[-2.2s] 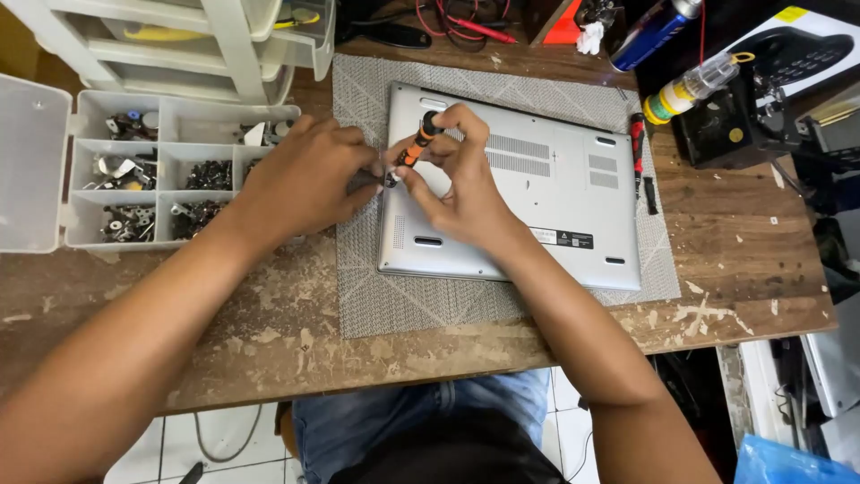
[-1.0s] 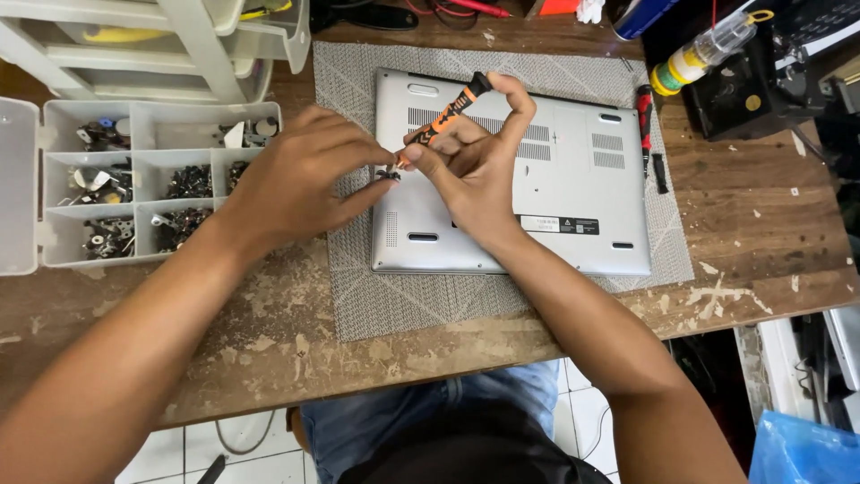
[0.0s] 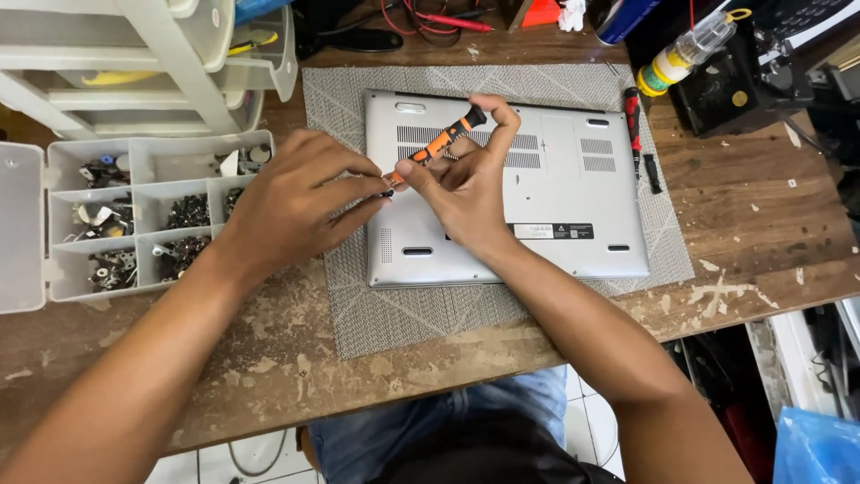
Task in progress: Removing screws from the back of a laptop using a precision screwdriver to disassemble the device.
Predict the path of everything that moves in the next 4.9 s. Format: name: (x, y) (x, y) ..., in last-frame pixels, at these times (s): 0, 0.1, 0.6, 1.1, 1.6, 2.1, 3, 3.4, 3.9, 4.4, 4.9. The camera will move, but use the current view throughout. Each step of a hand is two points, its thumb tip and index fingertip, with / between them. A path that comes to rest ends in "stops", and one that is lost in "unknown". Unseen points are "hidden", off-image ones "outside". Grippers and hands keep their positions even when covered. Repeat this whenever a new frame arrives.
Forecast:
orange and black precision screwdriver: (437, 145) (438, 146) (447, 147) (449, 141) (448, 143) (450, 143) (580, 129) (607, 139) (603, 137) (568, 122) (508, 118)
silver Acer laptop: (505, 191) (505, 191) (505, 191) (505, 191) (505, 191) (505, 191) (505, 191) (505, 191) (508, 187) (452, 179) (445, 172)
left hand: (385, 202)/(382, 190) (383, 203)/(383, 189) (368, 180)/(370, 171) (368, 179)/(372, 152) (368, 178)/(372, 146) (367, 179)/(380, 161) (405, 279)/(409, 212) (396, 297)/(403, 204) (396, 299)/(416, 213) (374, 313)/(429, 219) (383, 296)/(423, 224)
right hand: (402, 163)/(463, 112) (403, 164)/(465, 116) (412, 158)/(474, 127) (426, 151)/(484, 122) (424, 155)/(481, 126) (421, 157)/(482, 114) (579, 123)/(583, 90) (607, 127)/(622, 93) (600, 128)/(613, 93) (565, 111)/(581, 65) (488, 132)/(528, 71)

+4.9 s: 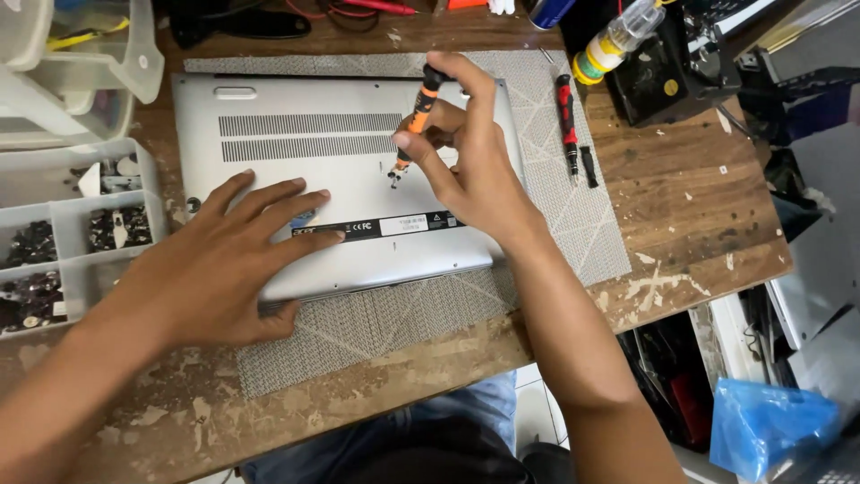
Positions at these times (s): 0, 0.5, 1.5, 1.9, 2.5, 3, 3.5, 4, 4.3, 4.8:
orange and black precision screwdriver: (418, 120) (419, 131) (412, 140) (405, 148) (412, 154) (422, 150) (429, 147) (413, 148) (420, 148) (405, 155)
left hand: (302, 318)/(341, 237) (311, 313)/(336, 234) (398, 289)/(385, 208) (397, 287)/(383, 211) (396, 285)/(385, 209) (408, 289)/(395, 193) (406, 243)/(373, 176) (397, 232)/(379, 176) (364, 202)/(368, 168) (364, 201)/(368, 169)
right hand: (399, 136)/(433, 66) (402, 142)/(429, 94) (408, 166)/(424, 107) (391, 180)/(413, 127) (392, 176)/(422, 143) (419, 172)/(446, 133) (403, 172)/(458, 130) (401, 173)/(421, 123) (390, 181)/(444, 135) (401, 173)/(417, 139)

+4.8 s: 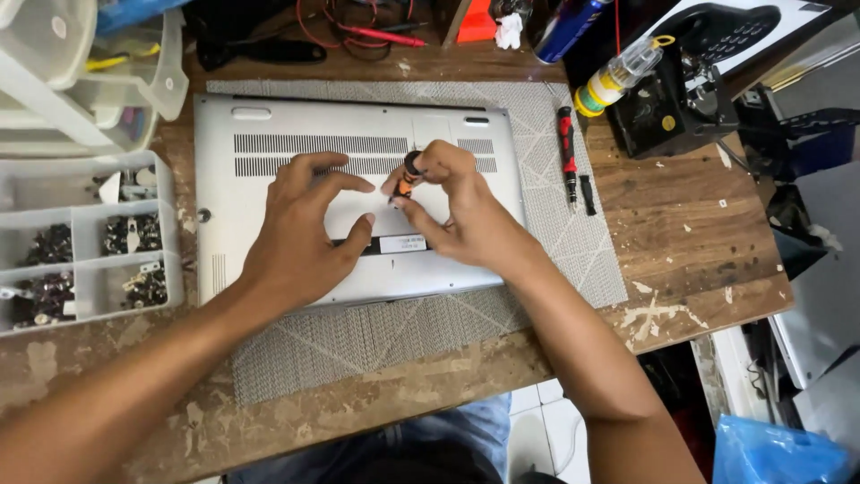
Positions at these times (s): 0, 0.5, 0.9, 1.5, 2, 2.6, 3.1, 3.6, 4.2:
orange and black precision screwdriver: (406, 181) (420, 174) (452, 168) (450, 169) (467, 169) (590, 145) (582, 158) (575, 165) (576, 167)
silver Acer laptop: (363, 200) (363, 200) (363, 200) (363, 200) (363, 200) (366, 206) (379, 191) stops
tiny screw: hidden hidden (399, 200) (389, 222) (420, 228) hidden hidden hidden hidden
left hand: (366, 222)/(371, 192) (363, 225)/(372, 196) (366, 229)/(375, 200) (389, 235)/(387, 224) (403, 251)/(396, 215) (490, 303)/(518, 196) (494, 305)/(520, 202) (497, 306)/(522, 201) (497, 307)/(513, 198)
right hand: (402, 198)/(417, 168) (399, 195)/(436, 154) (433, 185)/(496, 143) (430, 186)/(494, 142) (441, 200)/(510, 138) (564, 162)/(626, 110) (556, 182)/(615, 129) (556, 188)/(607, 138) (556, 187)/(607, 150)

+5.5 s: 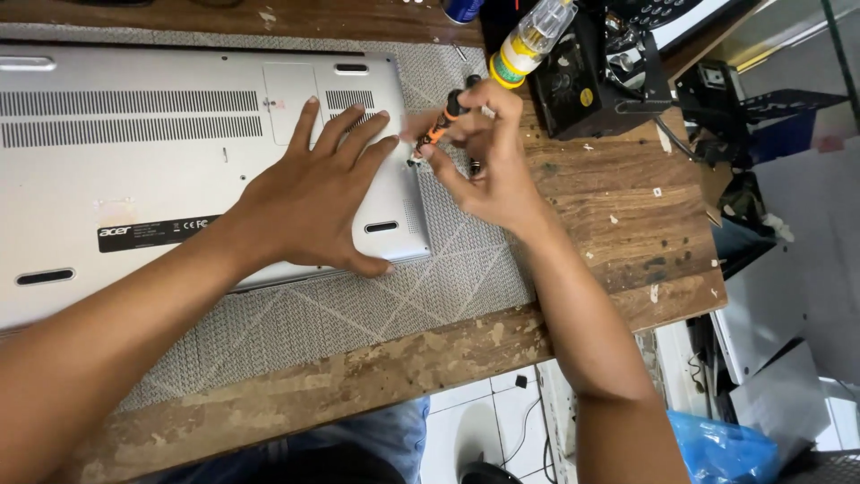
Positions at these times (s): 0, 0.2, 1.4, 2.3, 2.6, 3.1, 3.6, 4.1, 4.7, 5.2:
orange and black precision screwdriver: (437, 129) (435, 129) (444, 127) (440, 124) (438, 125) (467, 129) (463, 139) (462, 145) (443, 163) (478, 122)
tiny screw: hidden hidden hidden hidden hidden (399, 181) hidden hidden hidden (389, 166)
left hand: (389, 280)/(394, 138) (388, 280)/(394, 140) (388, 278)/(396, 140) (390, 279)/(397, 141) (391, 279)/(398, 141) (413, 198)/(412, 166) (410, 196)/(414, 181) (405, 194)/(406, 187) (400, 187)/(394, 185) (380, 167)/(385, 163)
right hand: (427, 147)/(460, 107) (413, 154)/(458, 110) (416, 145)/(475, 102) (429, 151)/(470, 97) (422, 149)/(461, 108) (438, 145)/(516, 95) (431, 154)/(507, 101) (424, 165)/(502, 110) (411, 193)/(484, 146) (453, 131)/(546, 80)

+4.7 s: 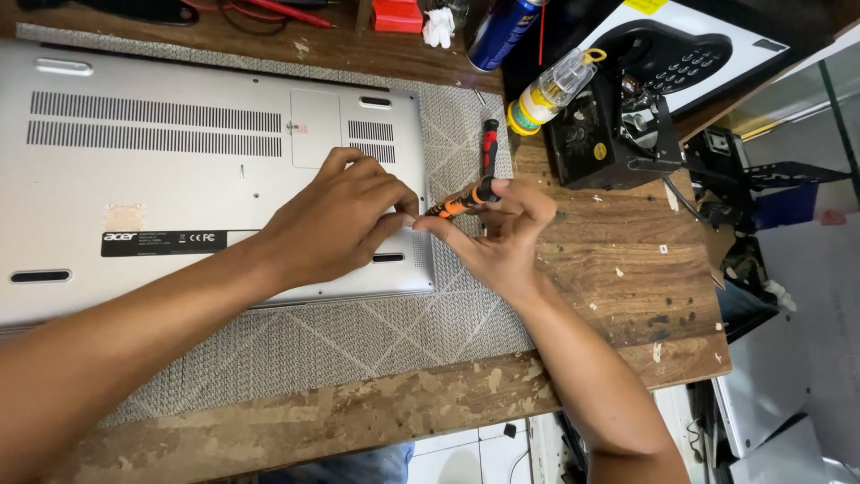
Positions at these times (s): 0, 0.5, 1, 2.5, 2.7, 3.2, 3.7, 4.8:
orange and black precision screwdriver: (460, 203) (497, 167) (498, 165) (500, 152) (383, 140) (268, 137) (244, 153) (240, 153)
left hand: (414, 222)/(408, 219) (396, 201)/(402, 197) (401, 209)/(407, 189) (331, 166)/(348, 154) (250, 188)/(254, 180) (211, 213)/(217, 209) (211, 215)/(221, 208) (215, 230)/(228, 215)
right hand: (424, 228)/(502, 191) (472, 173)/(567, 134) (472, 174)/(569, 134) (473, 169)/(599, 127) (366, 170)/(450, 81) (260, 174)/(292, 96) (246, 180)/(260, 110) (221, 180)/(253, 128)

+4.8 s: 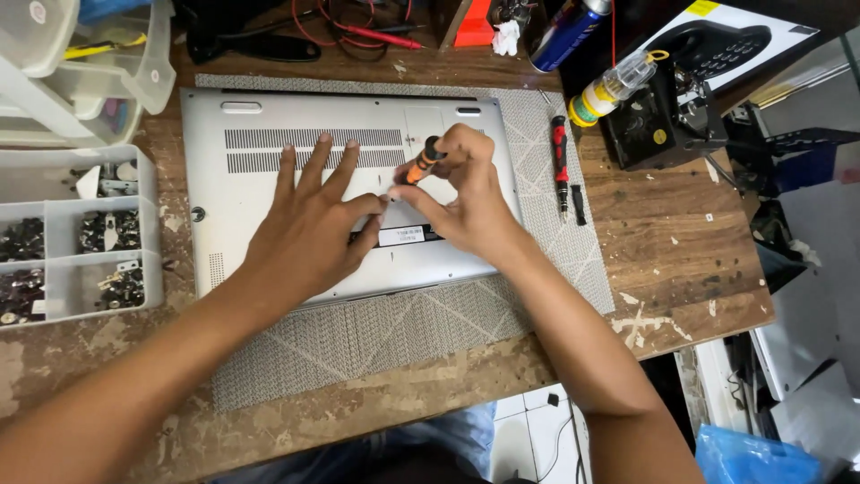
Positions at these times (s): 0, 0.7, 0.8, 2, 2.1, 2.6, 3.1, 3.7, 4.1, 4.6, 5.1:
orange and black precision screwdriver: (418, 168) (442, 164) (448, 162) (425, 165) (424, 174) (434, 164) (442, 150) (428, 156) (434, 153) (439, 155) (430, 155)
silver Acer laptop: (355, 195) (373, 190) (376, 190) (376, 190) (376, 190) (376, 190) (370, 186) (376, 178) stops
left hand: (375, 230)/(377, 217) (395, 248)/(401, 213) (405, 243)/(404, 206) (402, 305)/(406, 189) (403, 303)/(403, 190) (406, 301)/(403, 189) (411, 288)/(406, 176) (412, 290)/(406, 182) (412, 291)/(400, 184) (361, 208)/(377, 152) (347, 217)/(383, 202)
right hand: (396, 190)/(435, 148) (434, 184)/(469, 140) (419, 186)/(470, 142) (405, 187)/(437, 142) (419, 196)/(440, 155) (412, 186)/(455, 140) (412, 166)/(462, 124) (421, 174)/(446, 141) (425, 173)/(452, 136) (416, 167)/(466, 134) (410, 174)/(450, 131)

